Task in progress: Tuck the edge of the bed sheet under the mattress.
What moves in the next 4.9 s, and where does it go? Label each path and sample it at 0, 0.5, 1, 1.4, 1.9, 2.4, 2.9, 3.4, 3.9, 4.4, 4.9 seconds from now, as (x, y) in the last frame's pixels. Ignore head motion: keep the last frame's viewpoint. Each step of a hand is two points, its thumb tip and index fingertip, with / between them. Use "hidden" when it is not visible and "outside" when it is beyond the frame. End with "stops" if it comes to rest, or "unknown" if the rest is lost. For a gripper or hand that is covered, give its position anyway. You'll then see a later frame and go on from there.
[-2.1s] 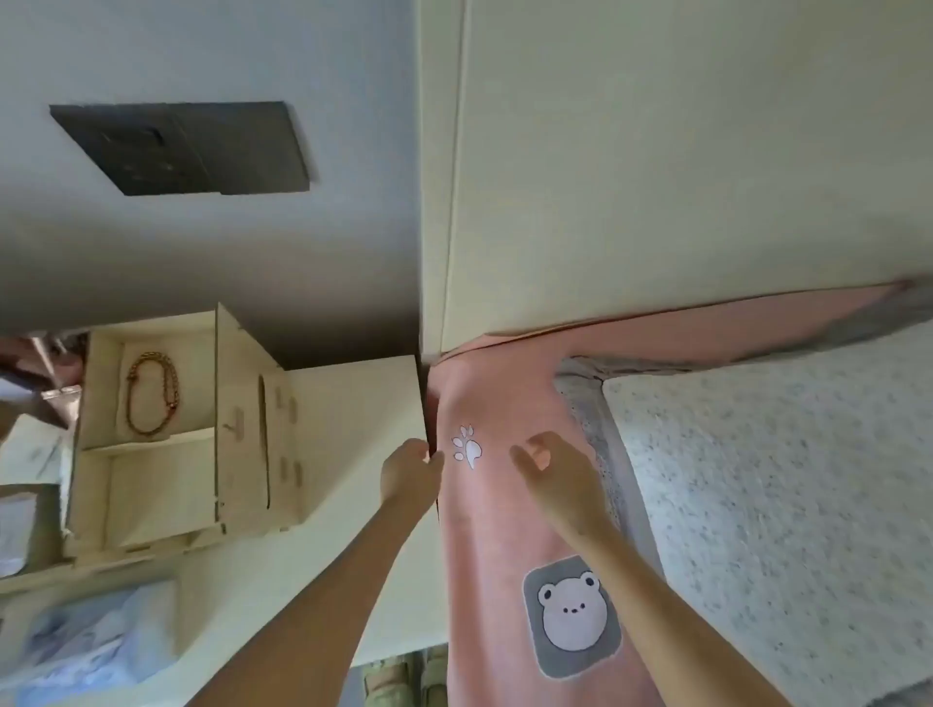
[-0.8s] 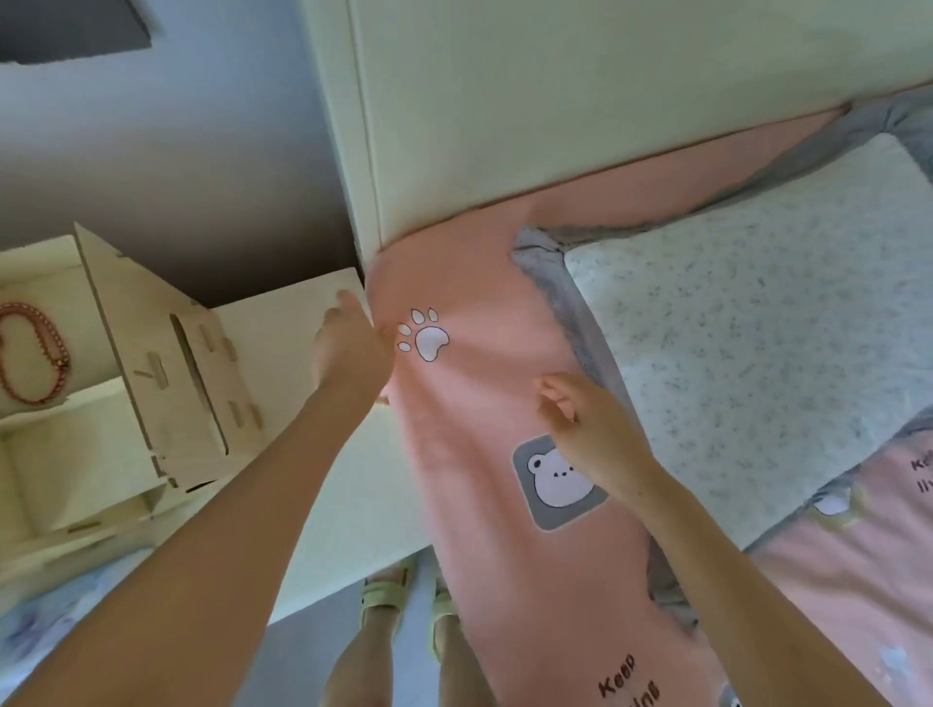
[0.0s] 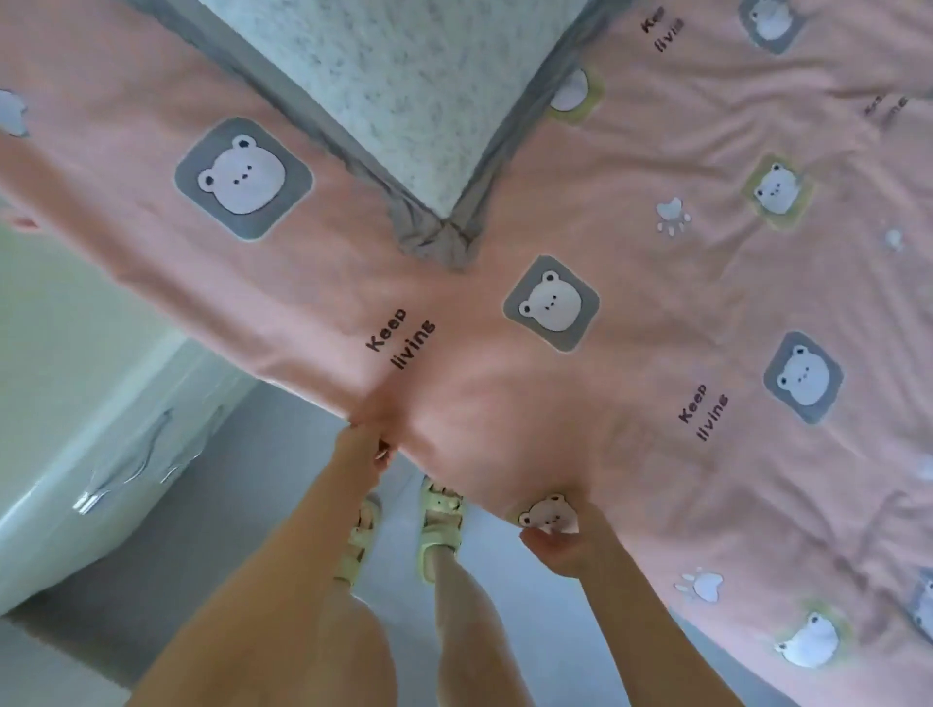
pink bear-print bed sheet: (598, 335) (701, 453) (793, 481) (830, 473) (924, 579) outside outside outside outside outside outside
left hand: (393, 433)/(391, 423) (370, 448)/(375, 454) (613, 444)/(592, 454) (752, 602)/(746, 592) outside/(809, 683) (809, 653)/(806, 646) (799, 678)/(805, 665) outside outside outside outside
right hand: (549, 492)/(536, 501) (642, 618)/(649, 628) (693, 629)/(694, 623) (710, 700)/(700, 669) (737, 652)/(733, 639) (763, 647)/(772, 686) outside outside outside outside outside

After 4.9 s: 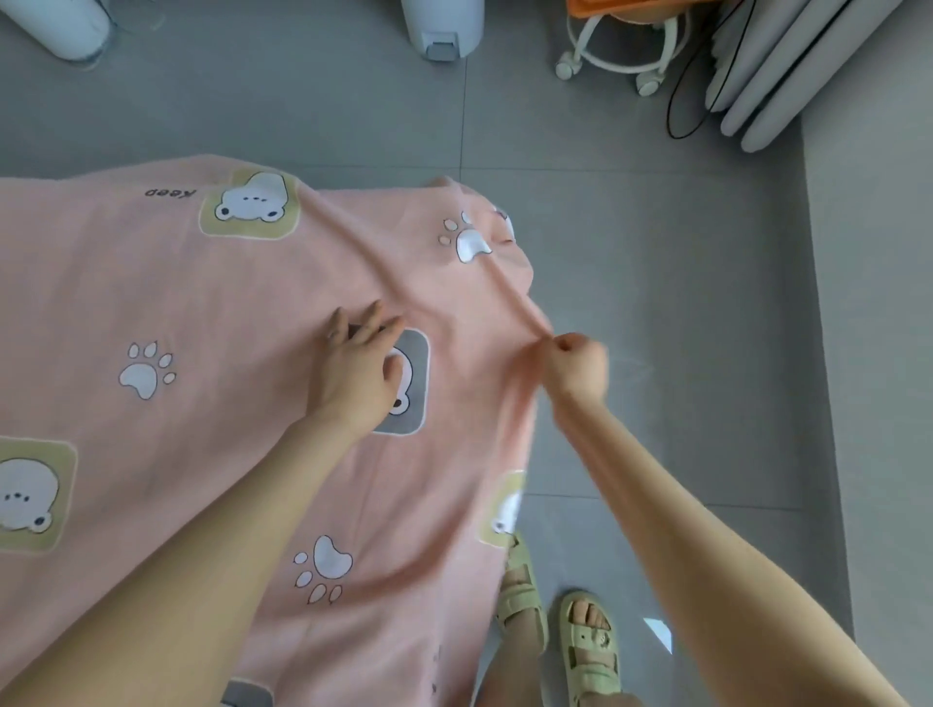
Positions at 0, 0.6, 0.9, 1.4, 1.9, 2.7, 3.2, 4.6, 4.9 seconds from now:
pink bear-print bed sheet: (241, 408) (236, 329) (247, 278) (267, 234) (201, 234) (91, 536) (91, 536) (91, 536) outside
left hand: (392, 352)/(394, 312) (369, 266)/(366, 238) (384, 209)/(372, 210) (400, 181)/(373, 198) (373, 171)/(367, 197) (261, 449)/(237, 432) outside unknown
right hand: (547, 357)/(553, 362) (511, 208)/(535, 216) (480, 212)/(489, 189) (509, 105)/(506, 106) (457, 201)/(462, 191) (382, 261)/(404, 276) outside unknown

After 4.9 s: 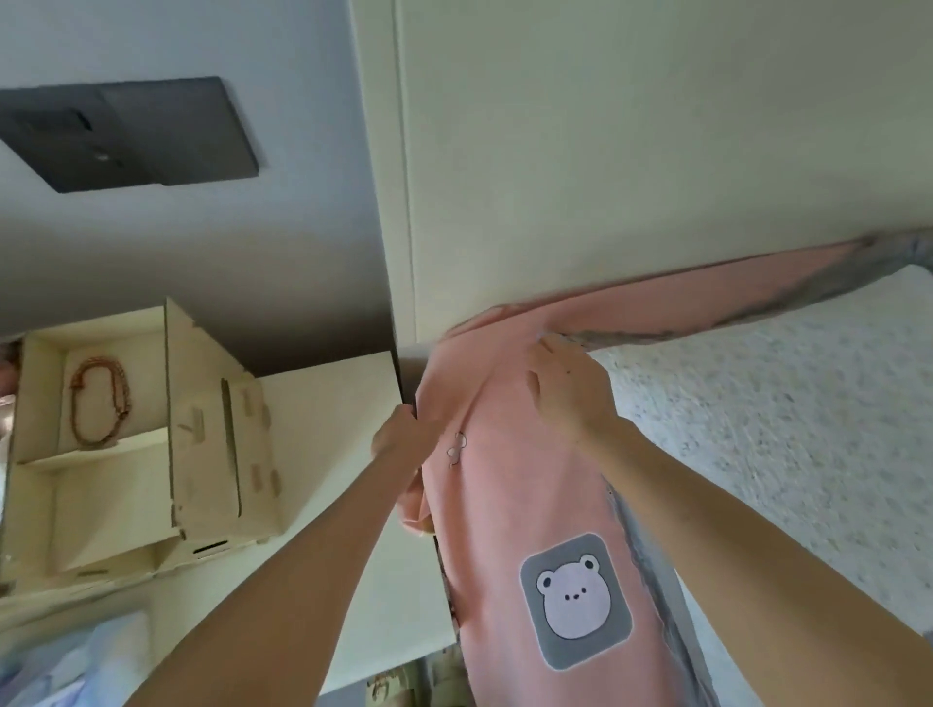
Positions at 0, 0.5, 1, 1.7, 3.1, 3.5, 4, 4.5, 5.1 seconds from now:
pink bear-print bed sheet: (525, 496) (513, 431) (505, 433) (500, 436) (507, 441) (523, 405) (565, 393) stops
left hand: (433, 424)/(417, 420) (475, 420)/(488, 402) (446, 449)/(457, 423) (433, 352)/(444, 379) (430, 335)/(445, 345) (454, 325)/(496, 324) (513, 309)/(549, 308) (501, 288)/(533, 300) (523, 250)/(558, 280)
right hand: (542, 374)/(535, 369) (537, 350)/(539, 355) (514, 299)/(508, 302) (482, 341)/(464, 327) (480, 347)/(473, 342) (511, 312)/(482, 308) (489, 250)/(523, 321) (549, 239)/(549, 276) (592, 288)/(585, 286)

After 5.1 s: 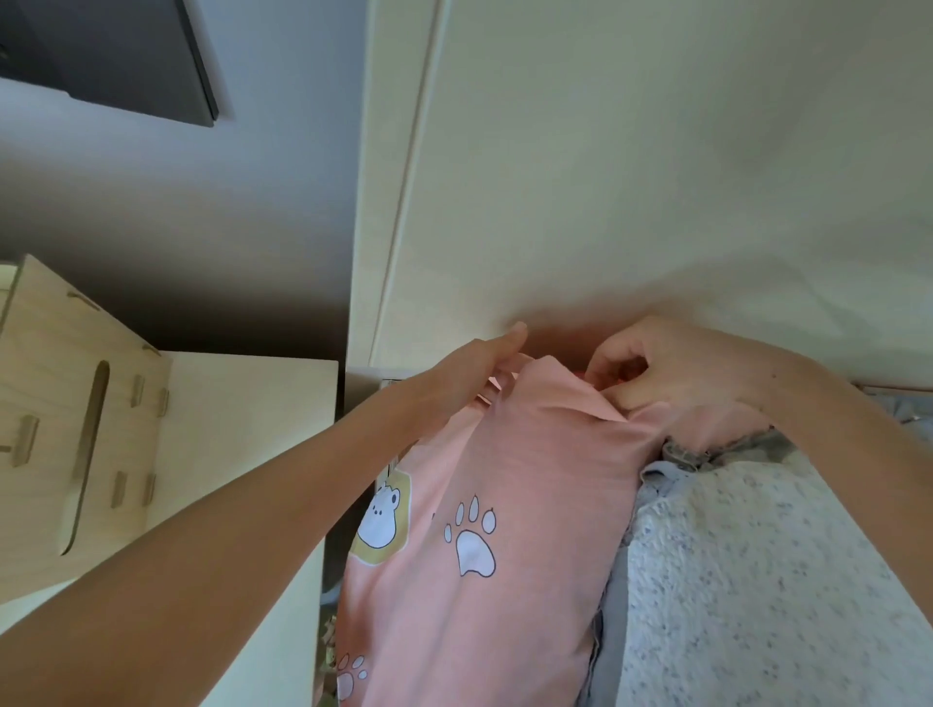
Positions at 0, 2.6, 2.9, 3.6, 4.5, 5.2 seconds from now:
pink bear-print bed sheet: (510, 525) (514, 555) (471, 529) (439, 534) (426, 611) (456, 608)
right hand: (588, 403)/(581, 400) (500, 355)/(494, 396) (429, 345)/(437, 382) (414, 399)/(414, 377) (367, 574)/(384, 565) (371, 585)/(402, 573)

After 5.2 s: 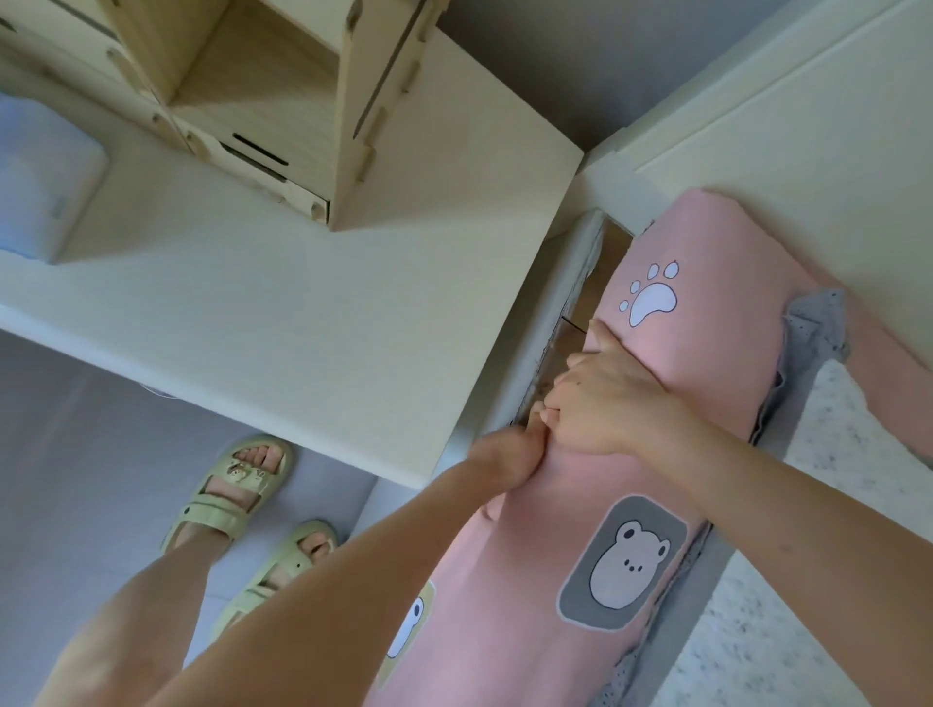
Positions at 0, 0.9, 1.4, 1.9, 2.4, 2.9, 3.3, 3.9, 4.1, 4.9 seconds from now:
pink bear-print bed sheet: (612, 466) (599, 460) (610, 489) (576, 497) (546, 586) (526, 666) outside outside outside outside
left hand: (543, 403)/(540, 440) (484, 422)/(497, 458) (505, 465)/(524, 504) (451, 470)/(487, 494) (401, 577)/(438, 590) (380, 671)/(418, 706) (383, 657)/(406, 662) (345, 651)/outside (357, 687)/outside (346, 630)/(418, 657)
right hand: (540, 400)/(556, 409) (531, 387)/(536, 401) (564, 384)/(583, 405) (486, 428)/(504, 436) (444, 574)/(476, 590) (401, 647)/(427, 637) (427, 689)/(458, 700) (414, 642)/(442, 688) (411, 631)/(438, 666) (404, 584)/(458, 570)

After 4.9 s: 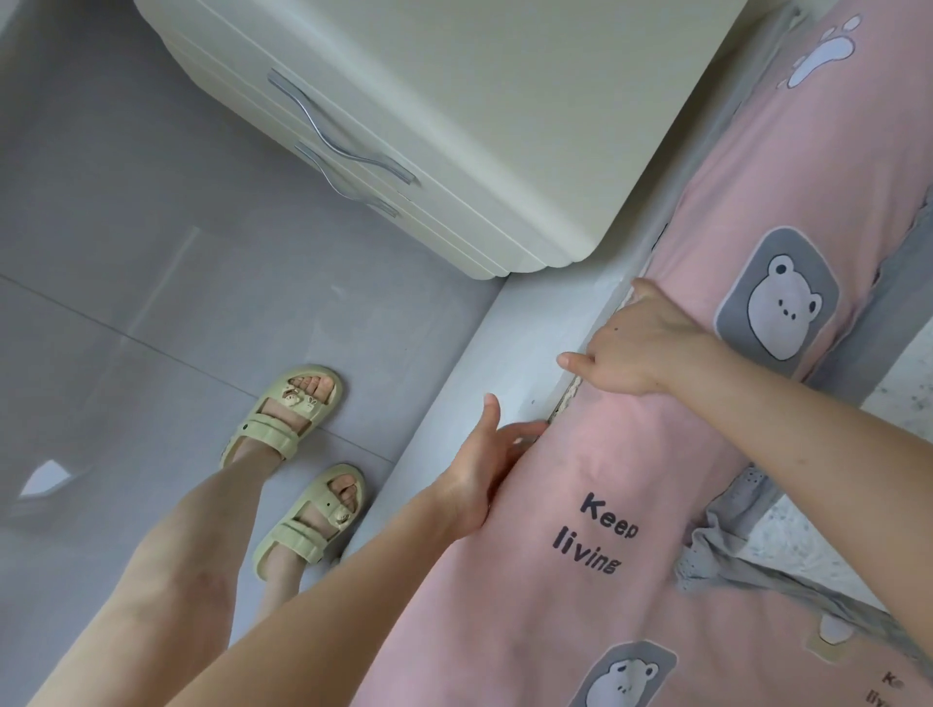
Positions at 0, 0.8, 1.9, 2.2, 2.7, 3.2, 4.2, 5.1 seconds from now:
pink bear-print bed sheet: (671, 466) (643, 570) outside (581, 687) (556, 692) (554, 696) (563, 680) outside
left hand: (493, 392)/(554, 431) (415, 496)/(471, 523) (371, 592)/(413, 634) (479, 613)/(503, 641) (371, 602)/(437, 636) (370, 608)/(409, 615) (349, 677)/outside outside
right hand: (556, 350)/(594, 364) (466, 496)/(510, 508) (429, 545)/(482, 560) (449, 555)/(492, 605) (427, 538)/(481, 574) (403, 614)/(440, 595) (386, 598)/(440, 627) outside

